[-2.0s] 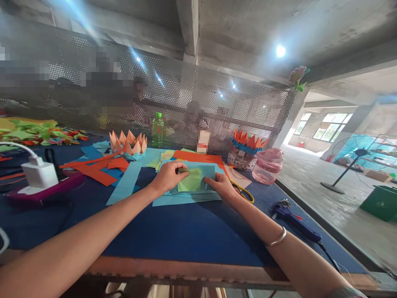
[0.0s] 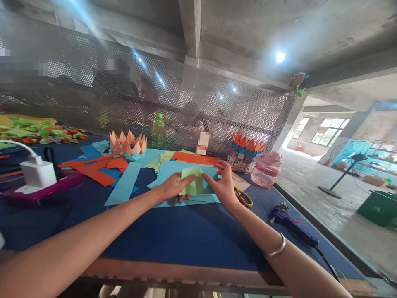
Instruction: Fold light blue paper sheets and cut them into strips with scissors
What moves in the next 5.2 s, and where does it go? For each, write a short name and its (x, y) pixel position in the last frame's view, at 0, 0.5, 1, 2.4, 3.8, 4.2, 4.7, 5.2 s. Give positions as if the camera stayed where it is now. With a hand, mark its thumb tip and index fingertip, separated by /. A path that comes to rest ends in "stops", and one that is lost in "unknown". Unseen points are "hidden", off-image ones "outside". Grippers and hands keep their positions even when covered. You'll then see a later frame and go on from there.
light green paper square: (192, 181) (193, 185) (195, 184) (191, 177) (186, 166) (181, 160) (184, 161) (188, 164)
folded light blue paper: (210, 175) (209, 184) (210, 189) (211, 172) (203, 162) (198, 154) (204, 155) (208, 158)
red and yellow handled scissors: (243, 197) (243, 197) (243, 197) (243, 197) (233, 180) (219, 181) (212, 185) (211, 185)
left hand: (200, 176)/(196, 188) (201, 178)/(193, 196) (202, 179)/(195, 197) (200, 174)/(196, 186) (194, 170)/(190, 176) (189, 164)/(186, 171) (195, 165)/(193, 171) (198, 168)/(195, 175)
right hand: (205, 174)/(213, 163) (206, 174)/(206, 173) (207, 175)/(207, 176) (197, 182)/(199, 179) (231, 183)/(232, 176) (213, 179)/(214, 183) (205, 188)/(207, 194) (204, 188)/(206, 195)

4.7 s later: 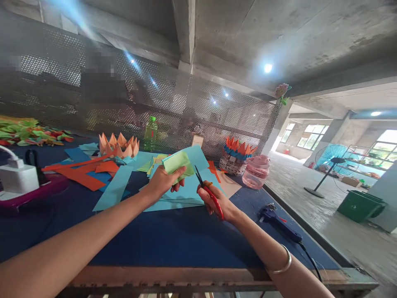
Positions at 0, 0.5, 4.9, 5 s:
light green paper square: (178, 164) (182, 167) (189, 177) (190, 177)
folded light blue paper: (197, 158) (200, 161) (208, 168) (208, 168)
left hand: (189, 168)/(187, 174) (192, 170)/(189, 177) (202, 181)/(197, 189) (202, 183)/(196, 192)

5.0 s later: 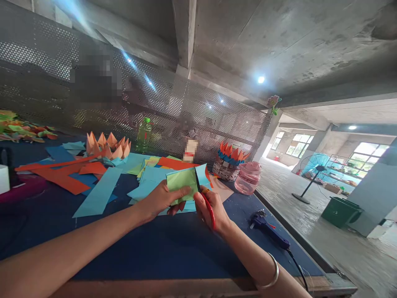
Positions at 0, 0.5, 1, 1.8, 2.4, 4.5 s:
light green paper square: (182, 183) (184, 186) (176, 175) (170, 170) (171, 169) (178, 178)
folded light blue paper: (202, 175) (204, 178) (191, 191) (191, 191) (172, 197) (72, 177)
red and yellow handled scissors: hidden hidden (217, 187) (229, 205) stops
left hand: (195, 189)/(188, 199) (196, 191)/(189, 203) (187, 181)/(183, 187) (181, 174)/(176, 181) (182, 173)/(178, 181) (188, 182)/(183, 188)

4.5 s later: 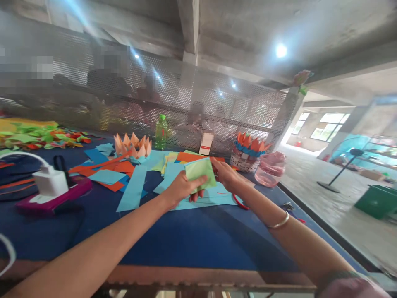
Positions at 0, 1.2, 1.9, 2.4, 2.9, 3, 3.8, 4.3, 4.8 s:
light green paper square: (200, 173) (214, 184) (211, 179) (207, 178) (210, 189) (213, 193) (209, 195) (203, 184) (200, 176)
red and yellow handled scissors: (239, 201) (239, 201) (239, 201) (239, 201) (239, 201) (239, 201) (239, 201) (239, 201) (242, 193)
left hand: (212, 178)/(207, 183) (217, 194)/(210, 198) (203, 177)/(209, 174) (200, 174)/(206, 170) (208, 182)/(213, 180) (210, 185)/(216, 184) (213, 184)/(214, 186) (203, 175)/(206, 176) (199, 169)/(201, 169)
right hand: (216, 157)/(207, 168) (219, 181)/(220, 187) (216, 183)/(218, 190) (216, 182)/(216, 190) (215, 185)/(214, 186) (216, 183)/(217, 188) (217, 182)/(221, 192) (212, 189)/(213, 191) (246, 201)/(244, 194)

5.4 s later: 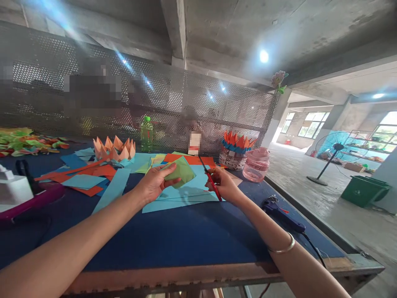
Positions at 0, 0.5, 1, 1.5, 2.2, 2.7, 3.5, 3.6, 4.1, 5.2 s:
light green paper square: (180, 172) (178, 170) (179, 171) (179, 171) (179, 171) (179, 171) (183, 175) (183, 175) (183, 175) (186, 181)
red and yellow handled scissors: (212, 180) (203, 184) (201, 185) (201, 185) (201, 185) stops
left hand: (177, 165)/(180, 165) (175, 163)/(177, 163) (177, 163)/(178, 164) (176, 164)/(179, 164) (176, 164)/(179, 164) (176, 164)/(179, 163) (181, 167)/(185, 168) (181, 167)/(184, 168) (182, 167)/(184, 167) (186, 172)/(191, 172)
right hand: (206, 184)/(205, 175) (201, 186)/(200, 190) (195, 193)/(199, 192) (195, 194)/(199, 193) (195, 191)/(201, 194) (195, 190)/(202, 194) (194, 191)/(206, 196) stops

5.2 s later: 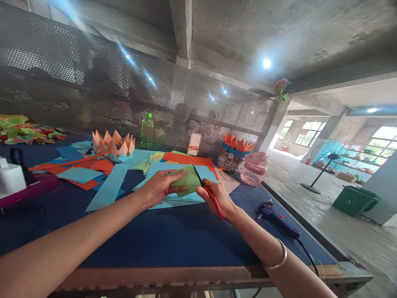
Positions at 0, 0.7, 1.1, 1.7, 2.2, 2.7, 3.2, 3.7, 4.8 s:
light green paper square: (186, 180) (187, 182) (187, 183) (184, 181) (192, 183) (197, 182) (195, 186) (188, 188) (181, 193)
red and yellow handled scissors: (205, 187) (205, 187) (205, 186) (219, 187) (235, 195) stops
light blue paper square: hidden hidden hidden hidden hidden (170, 181) (160, 179) hidden (83, 174)
left hand: (187, 171)/(191, 172) (188, 172)/(192, 174) (190, 174)/(193, 175) (185, 171)/(187, 172) (188, 171)/(189, 175) (162, 187)/(168, 178) (162, 182)/(160, 176) unknown
right hand: (194, 188)/(207, 195) (194, 188)/(206, 195) (196, 186)/(207, 195) (218, 186)/(217, 182) (198, 184)/(207, 191) (203, 183)/(211, 190) (200, 186)/(212, 192) (195, 184)/(200, 190) (187, 186)/(189, 186)

